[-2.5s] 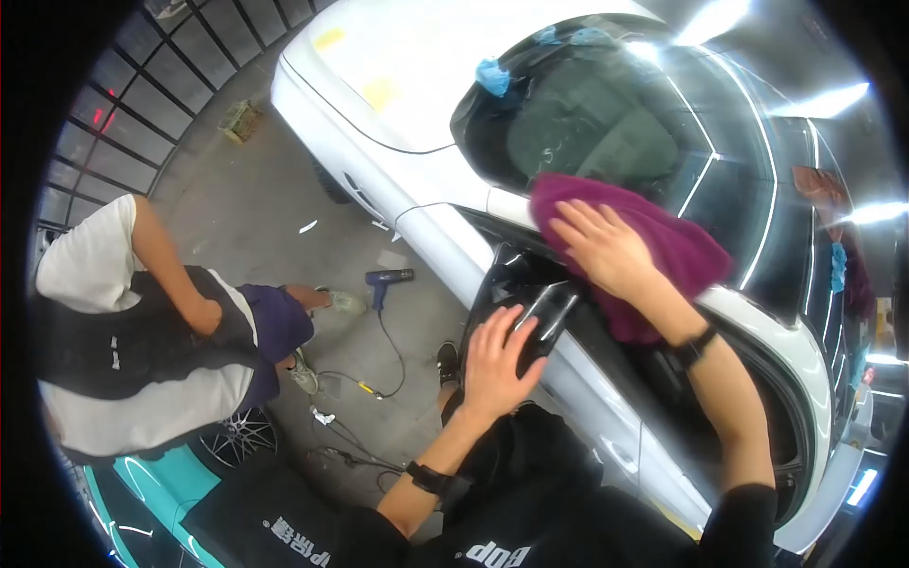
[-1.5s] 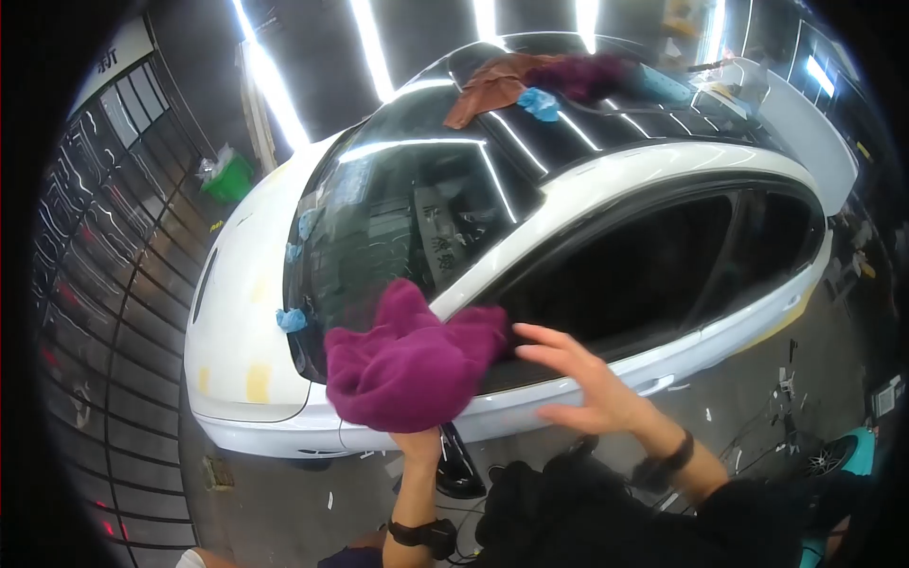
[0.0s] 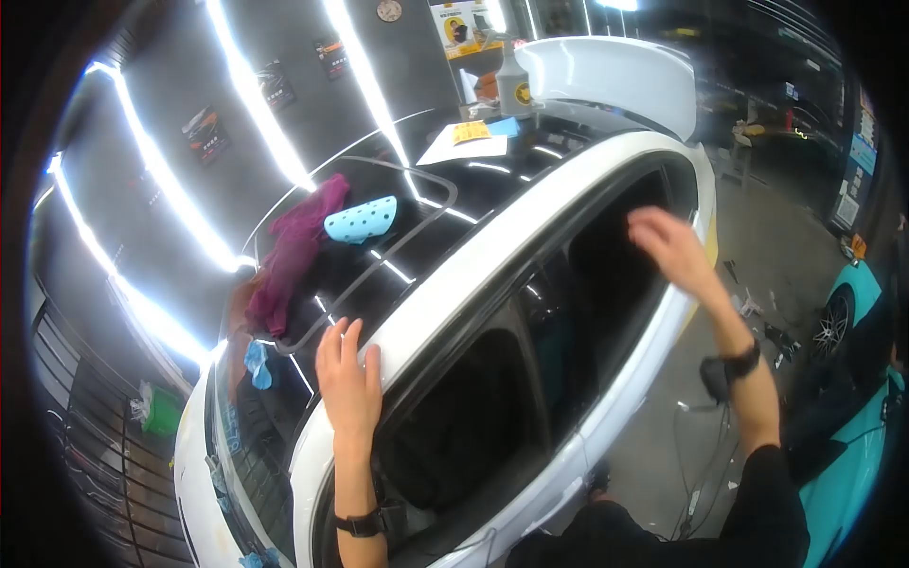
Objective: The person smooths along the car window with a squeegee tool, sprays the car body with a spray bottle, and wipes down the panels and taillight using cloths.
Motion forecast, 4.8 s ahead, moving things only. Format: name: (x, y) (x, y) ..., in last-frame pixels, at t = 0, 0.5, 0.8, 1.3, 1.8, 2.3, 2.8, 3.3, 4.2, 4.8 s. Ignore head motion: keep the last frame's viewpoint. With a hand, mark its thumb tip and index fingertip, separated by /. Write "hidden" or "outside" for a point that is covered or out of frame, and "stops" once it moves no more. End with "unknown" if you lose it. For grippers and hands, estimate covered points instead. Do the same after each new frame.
small blue wiping cloth: (257, 364) (257, 364) (257, 364) (257, 364) (252, 347) (463, 416) (609, 395) (678, 378) (797, 342) (783, 296)
left hand: (370, 349)/(356, 321) (357, 327)/(334, 316) (355, 332)/(332, 319) (375, 349)/(359, 342) (355, 358)/(352, 350) (442, 426)/(443, 388) (585, 411)/(574, 411) (654, 388)/(641, 372) (751, 377)/(755, 371) (783, 281)/(784, 288)
right hand: (640, 229)/(635, 217) (519, 66)/(530, 64) (502, 43)/(518, 34) (298, 296)/(285, 300) (246, 343)/(243, 339) (455, 381)/(432, 377) (628, 358)/(610, 367) (689, 349)/(675, 351) (806, 326)/(798, 322) (788, 302)/(785, 302)

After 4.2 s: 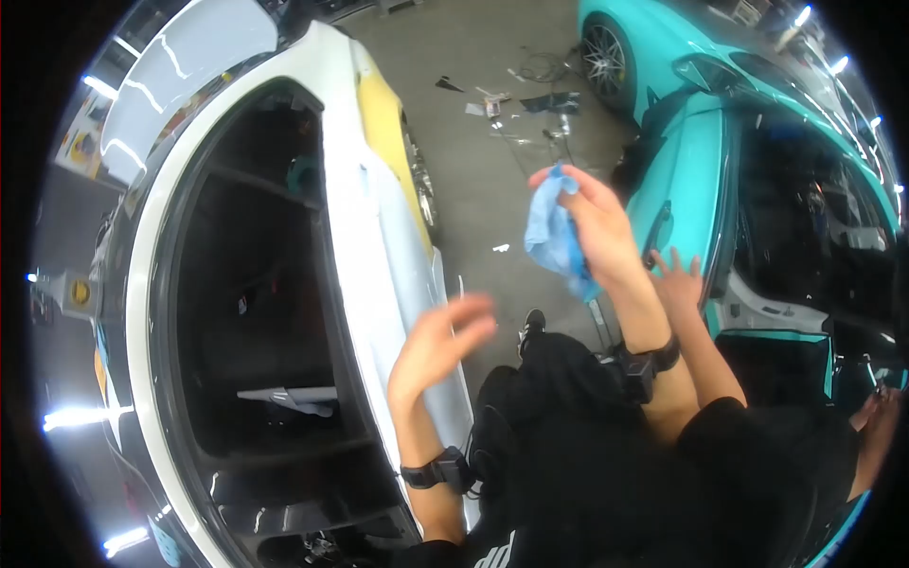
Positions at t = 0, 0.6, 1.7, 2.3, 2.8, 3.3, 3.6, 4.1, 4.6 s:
small blue wiping cloth: (555, 231) (481, 135) outside outside outside (398, 3) (387, 29) (359, 34) (310, 48)
left hand: (503, 335)/(506, 307) (465, 109)/(477, 114) (422, 1)/(428, 1) (397, 7)/(402, 9) outside (362, 9)/(370, 11) (369, 36)/(372, 42) (336, 53)/(336, 63) (354, 96)/(359, 111)
right hand: (559, 180)/(536, 179) (499, 132)/(496, 131) outside outside outside outside/(399, 0) (394, 14)/(390, 25) (359, 30)/(357, 35) (310, 42)/(303, 49)

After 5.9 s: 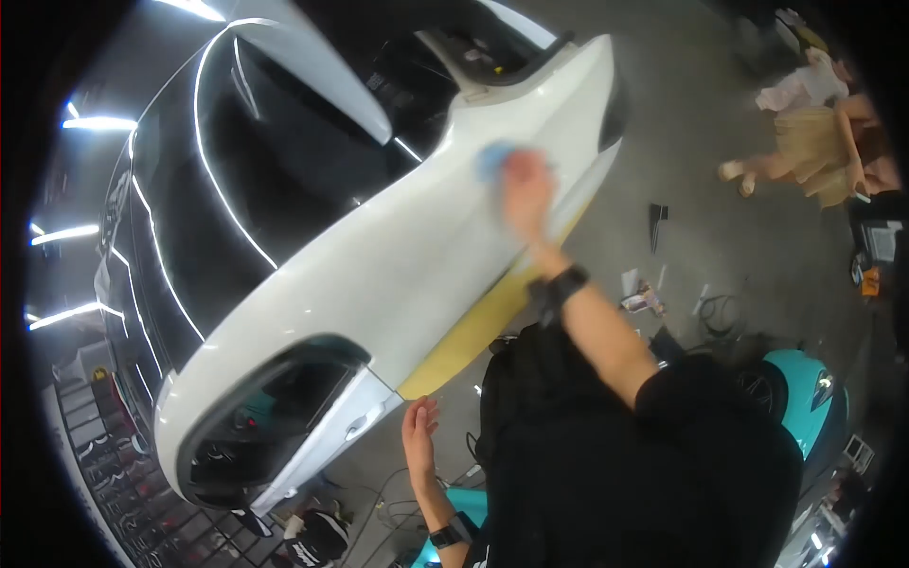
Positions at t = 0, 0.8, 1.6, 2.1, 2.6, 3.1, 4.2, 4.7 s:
small blue wiping cloth: (496, 162) (547, 140) (600, 62) (530, 162) (462, 210) (431, 221) (247, 328) (407, 345)
left hand: (420, 404)/(425, 395) (478, 356)/(475, 343) (555, 214)/(546, 206) (545, 180)/(518, 178) (459, 214)/(425, 220) (432, 208)/(393, 238) (257, 319)/(216, 319) (404, 336)/(386, 362)
right hand: (510, 161)/(509, 157) (560, 140)/(556, 133) (611, 55)/(608, 49) (534, 159)/(518, 157) (552, 89)/(537, 89) (550, 102)/(542, 109) (557, 127)/(551, 133) (565, 140)/(558, 146)

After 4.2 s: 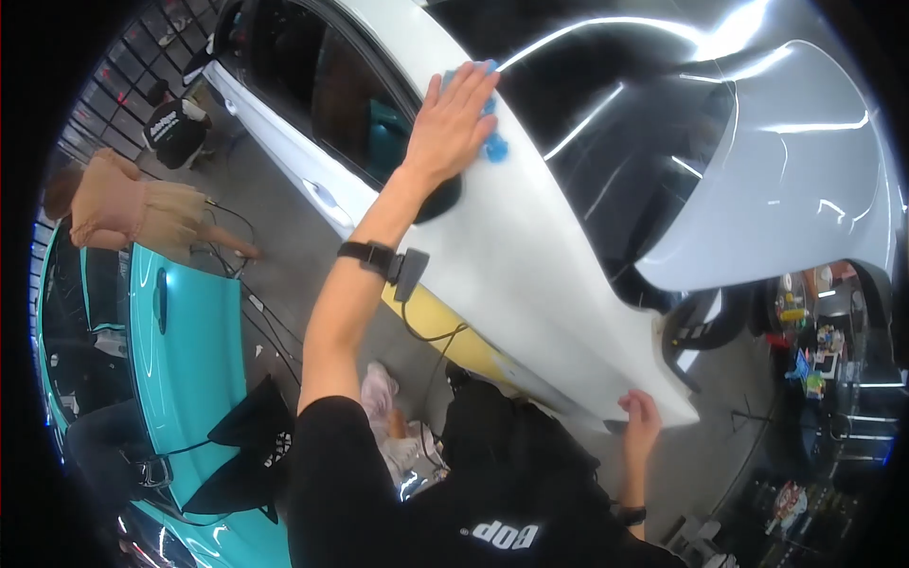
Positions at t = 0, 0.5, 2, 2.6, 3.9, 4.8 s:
small blue wiping cloth: (483, 114) (425, 260) (542, 341) (542, 352) (631, 408) (609, 441)
left hand: (489, 125)/(500, 81) (434, 257)/(405, 238) (538, 354)/(560, 336) (546, 350)/(557, 334) (438, 310)/(443, 312) (495, 388)/(495, 387)
right hand: (635, 399)/(629, 393) (625, 405)/(619, 399) (548, 360)/(549, 351) (538, 371)/(554, 358) (631, 412)/(634, 414) (616, 447)/(619, 447)

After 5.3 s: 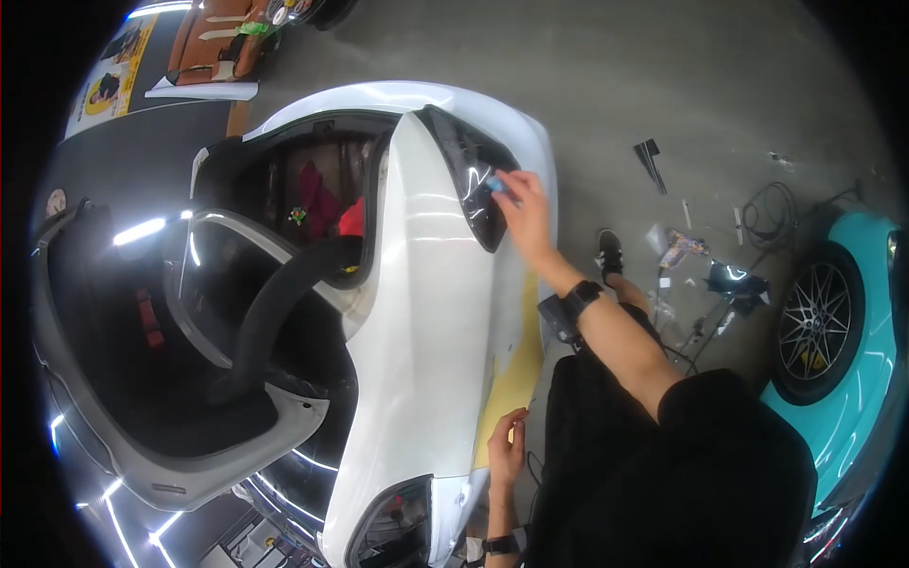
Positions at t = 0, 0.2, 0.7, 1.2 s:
small blue wiping cloth: (494, 185) (497, 201) (445, 126) (493, 194)
right hand: (495, 190)/(497, 169) (502, 198)/(504, 188) (451, 115)/(447, 110) (503, 190)/(495, 181)

